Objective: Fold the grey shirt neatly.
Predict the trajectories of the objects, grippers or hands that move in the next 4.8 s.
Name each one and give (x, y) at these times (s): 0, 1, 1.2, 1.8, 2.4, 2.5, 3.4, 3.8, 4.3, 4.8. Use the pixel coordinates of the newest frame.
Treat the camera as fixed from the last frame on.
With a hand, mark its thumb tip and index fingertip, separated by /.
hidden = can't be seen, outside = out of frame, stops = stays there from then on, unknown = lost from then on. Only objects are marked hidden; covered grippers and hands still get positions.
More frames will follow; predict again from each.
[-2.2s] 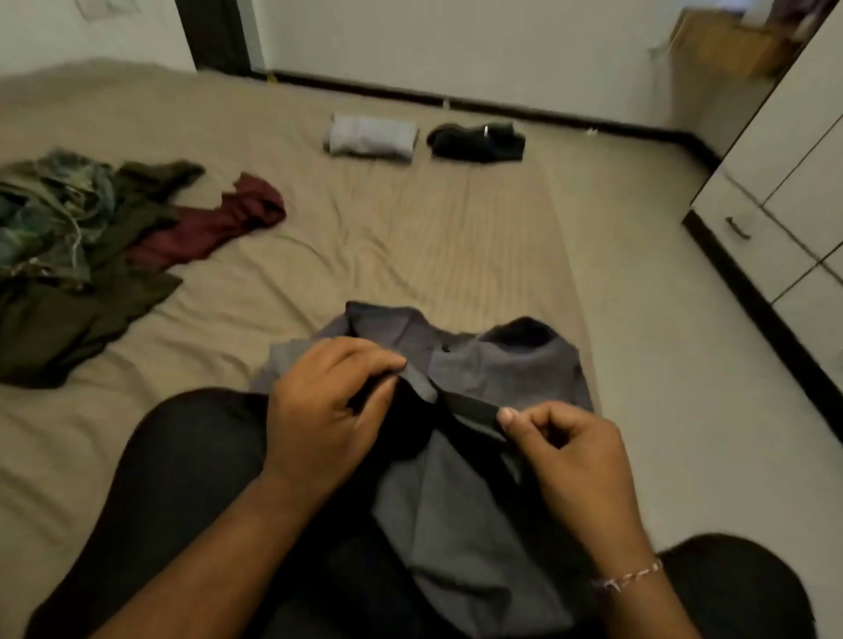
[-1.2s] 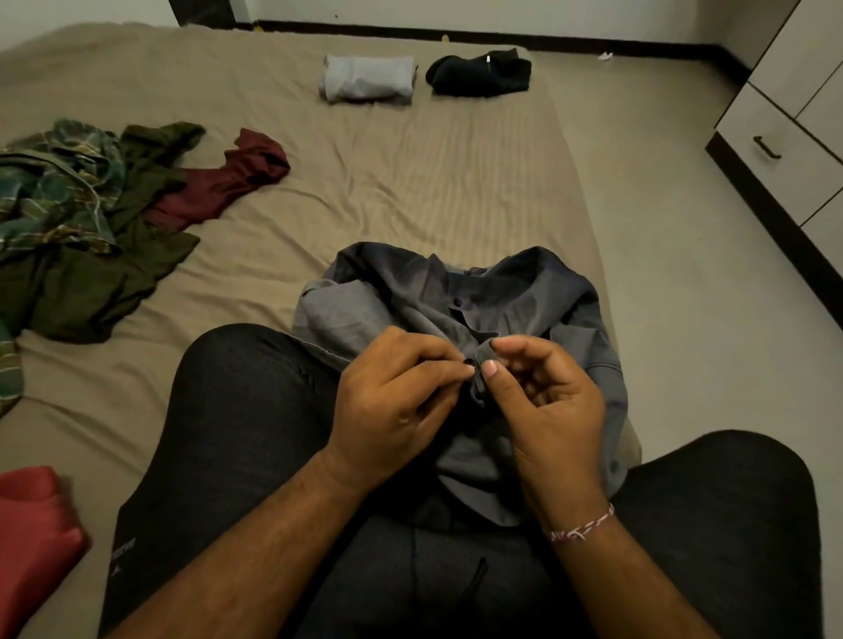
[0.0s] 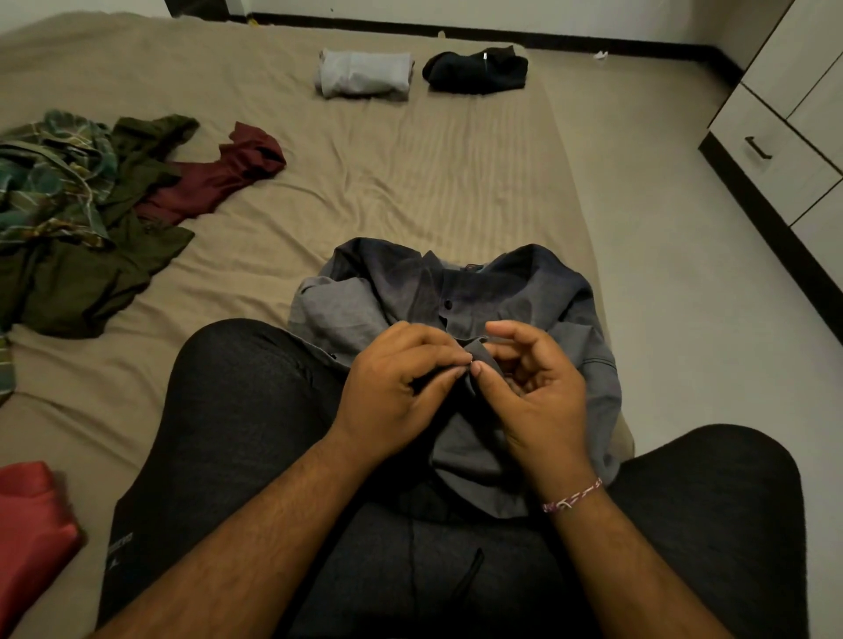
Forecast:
grey button-up shirt: (464, 369) (464, 375) (463, 376) (455, 370) (454, 370) (454, 368) (472, 337) (490, 226) (485, 355) (489, 360)
left hand: (456, 363)/(461, 354) (457, 364)/(465, 340) (457, 364)/(458, 352) (440, 348)/(439, 348) (434, 336)/(430, 336) (433, 332)/(428, 336) (385, 181)/(385, 180) (411, 32)/(416, 25) (469, 333)/(469, 333) (482, 343)/(481, 339)
right hand: (473, 365)/(490, 329) (471, 366)/(480, 325) (468, 364)/(485, 318) (465, 365)/(462, 344) (466, 357)/(470, 362) (473, 353)/(474, 363) (534, 238)/(534, 247) (572, 80)/(586, 79) (506, 345)/(514, 344) (506, 346)/(511, 338)

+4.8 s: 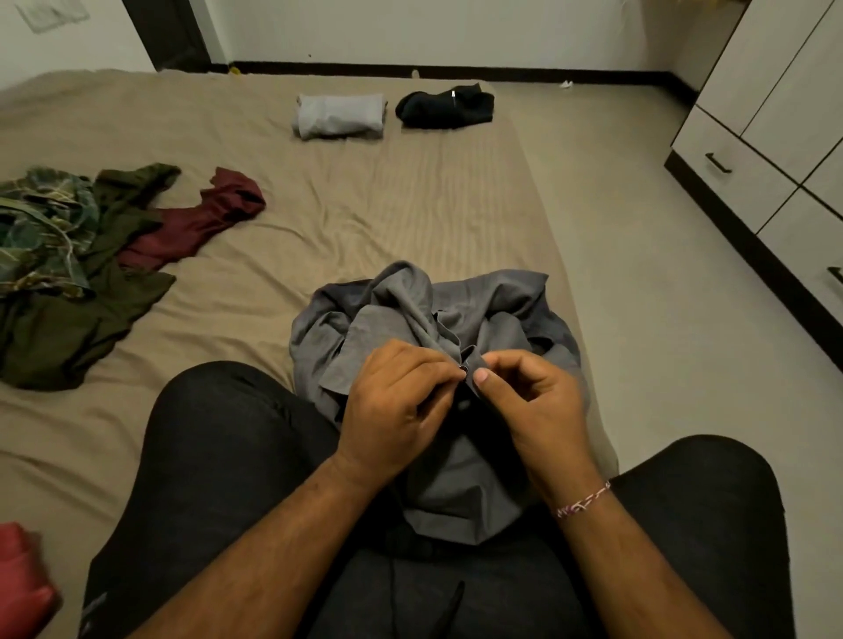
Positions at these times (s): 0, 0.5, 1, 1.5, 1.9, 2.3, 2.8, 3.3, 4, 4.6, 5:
grey button-up shirt: (461, 389) (459, 392) (456, 395) (454, 403) (447, 405) (451, 404) (454, 402) (443, 398) (437, 396) (455, 403) (457, 403)
left hand: (453, 373)/(452, 369) (453, 372)/(452, 367) (453, 373)/(454, 373) (456, 390)/(465, 350) (449, 395)/(441, 394) (451, 387)/(437, 390) (453, 383)/(459, 366) (432, 403)/(440, 368) (375, 329)/(379, 311) (445, 372)/(449, 357) (447, 372)/(449, 363)
right hand: (477, 373)/(481, 366) (474, 380)/(472, 363) (469, 380)/(469, 365) (461, 388)/(460, 376) (457, 392)/(452, 383) (465, 382)/(462, 377) (472, 377)/(469, 373) (472, 377)/(490, 384) (516, 359)/(512, 359) (476, 375)/(476, 366) (470, 376)/(471, 365)

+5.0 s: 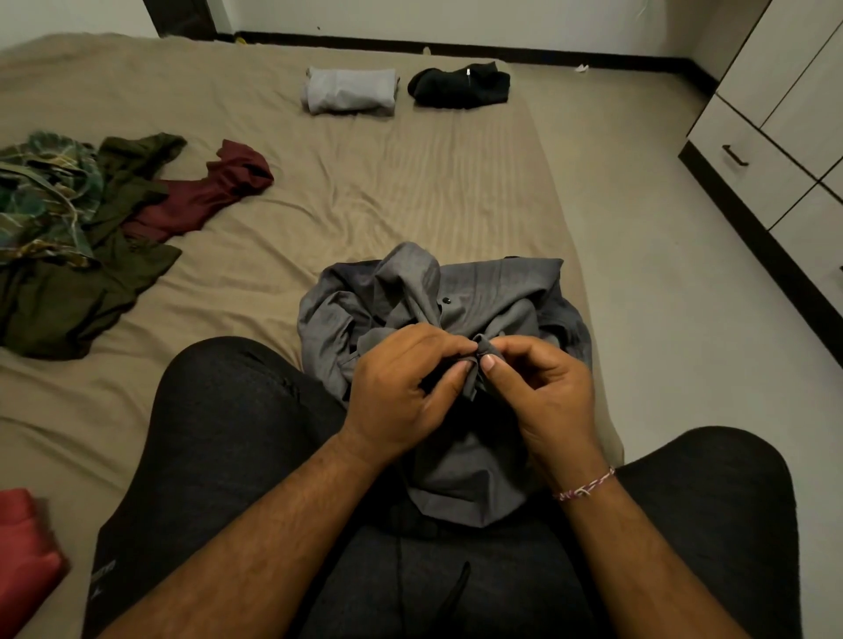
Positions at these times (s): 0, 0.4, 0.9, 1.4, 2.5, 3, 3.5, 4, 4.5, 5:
grey button-up shirt: (472, 386) (469, 384) (459, 389) (457, 387) (468, 390) (473, 375) (454, 384) (452, 397) (458, 397) (431, 379)
left hand: (462, 354)/(465, 345) (463, 353)/(461, 350) (464, 365)/(471, 324) (465, 360)/(462, 355) (471, 366)/(475, 347) (483, 393)/(458, 394) (430, 356)/(420, 344) (438, 293)/(433, 305) (424, 289)/(429, 288) (298, 240)/(291, 226)
right hand: (485, 359)/(487, 348) (485, 359)/(481, 345) (482, 373)/(477, 353) (475, 367)/(473, 354) (488, 356)/(484, 351) (509, 335)/(504, 351) (481, 359)/(490, 368) (509, 298)/(517, 297) (547, 292)/(552, 295) (543, 295)/(553, 316)

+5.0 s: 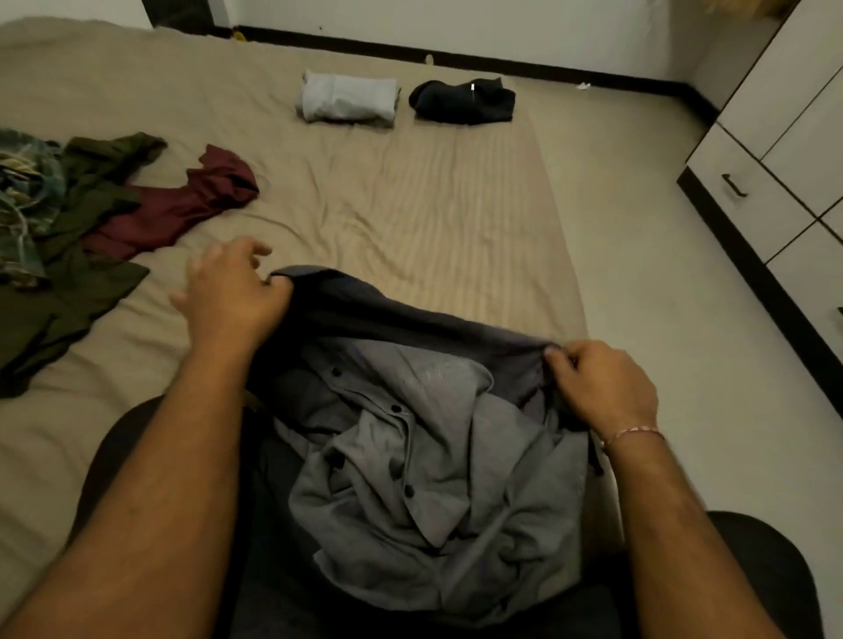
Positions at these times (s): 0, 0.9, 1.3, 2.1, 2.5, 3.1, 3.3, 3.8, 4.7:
grey button-up shirt: (421, 441) (384, 416) (381, 406) (408, 408) (412, 407) (409, 406) (403, 409) (417, 401) (423, 319)
left hand: (277, 278)/(271, 258) (264, 240)/(253, 276) (247, 251)/(239, 210) (312, 346)/(313, 333) (300, 304)/(300, 307) (298, 304)/(297, 303) (300, 307)/(300, 306) (315, 326)/(310, 311) (320, 229)/(326, 225)
right hand: (549, 348)/(559, 370) (484, 378)/(484, 364) (520, 386)/(508, 340) (594, 343)/(593, 347) (588, 354)/(607, 343) (591, 343)/(589, 348) (547, 366)/(541, 352) (597, 327)/(600, 306) (515, 252)/(525, 252)

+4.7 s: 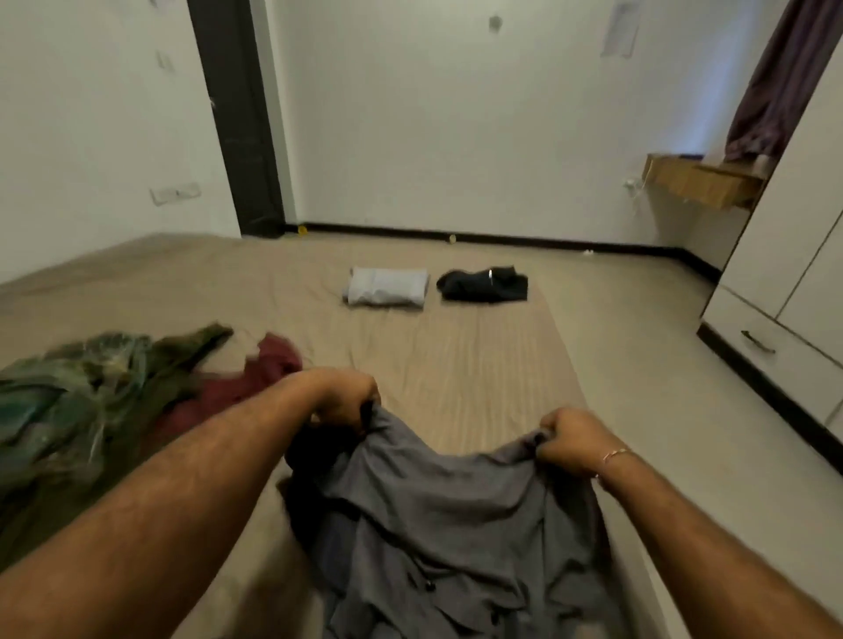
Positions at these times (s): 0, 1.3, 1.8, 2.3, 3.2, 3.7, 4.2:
grey button-up shirt: (454, 534) (440, 506) (428, 523) (423, 512) (417, 509) (430, 505) (429, 493)
left hand: (356, 437)/(361, 431) (262, 572)/(220, 502) (271, 528)/(247, 547) (250, 517)/(205, 517) (221, 530)/(204, 521) (267, 574)/(276, 552) (196, 566)/(214, 575)
right hand: (543, 456)/(554, 458) outside outside outside/(556, 622) outside/(550, 618) outside/(571, 613) outside

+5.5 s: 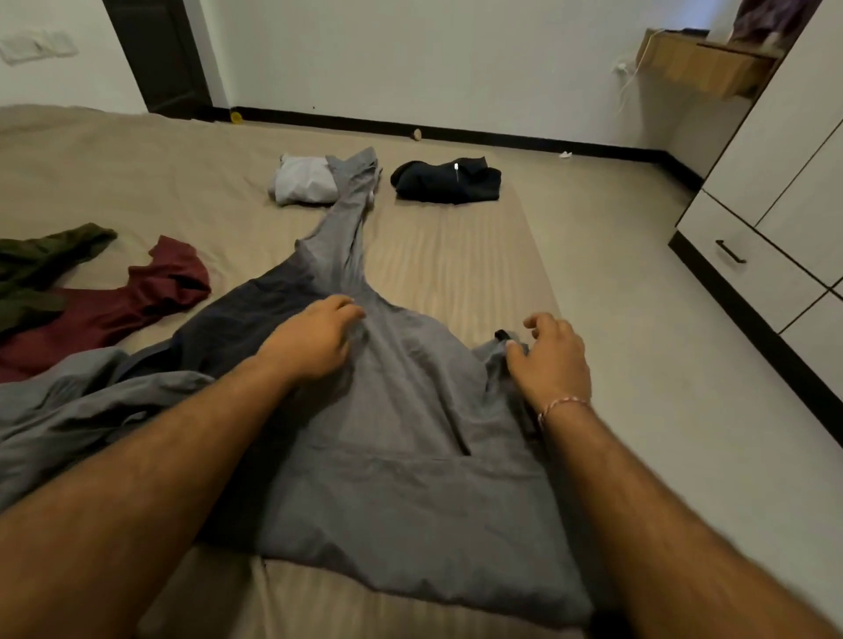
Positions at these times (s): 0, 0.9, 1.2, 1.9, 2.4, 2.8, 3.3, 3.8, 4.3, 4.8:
grey button-up shirt: (382, 441) (400, 441) (395, 433) (371, 438) (344, 449) (340, 449) (360, 466) (359, 458) (374, 438) (369, 431)
left hand: (349, 338)/(364, 313) (335, 278)/(337, 277) (334, 326)/(343, 273) (26, 562)/outside outside (284, 568)/(312, 534) (155, 482)/(157, 472) (207, 459)/(196, 448) (224, 418)/(210, 434) (239, 425)/(228, 420)
right hand: (510, 343)/(526, 327) (528, 353)/(536, 345) (562, 361)/(572, 336) (131, 559)/(124, 477) (192, 528)/(209, 434) (372, 516)/(359, 527) outside (563, 582)/(616, 549) (504, 540)/(508, 534) (461, 518)/(465, 464)

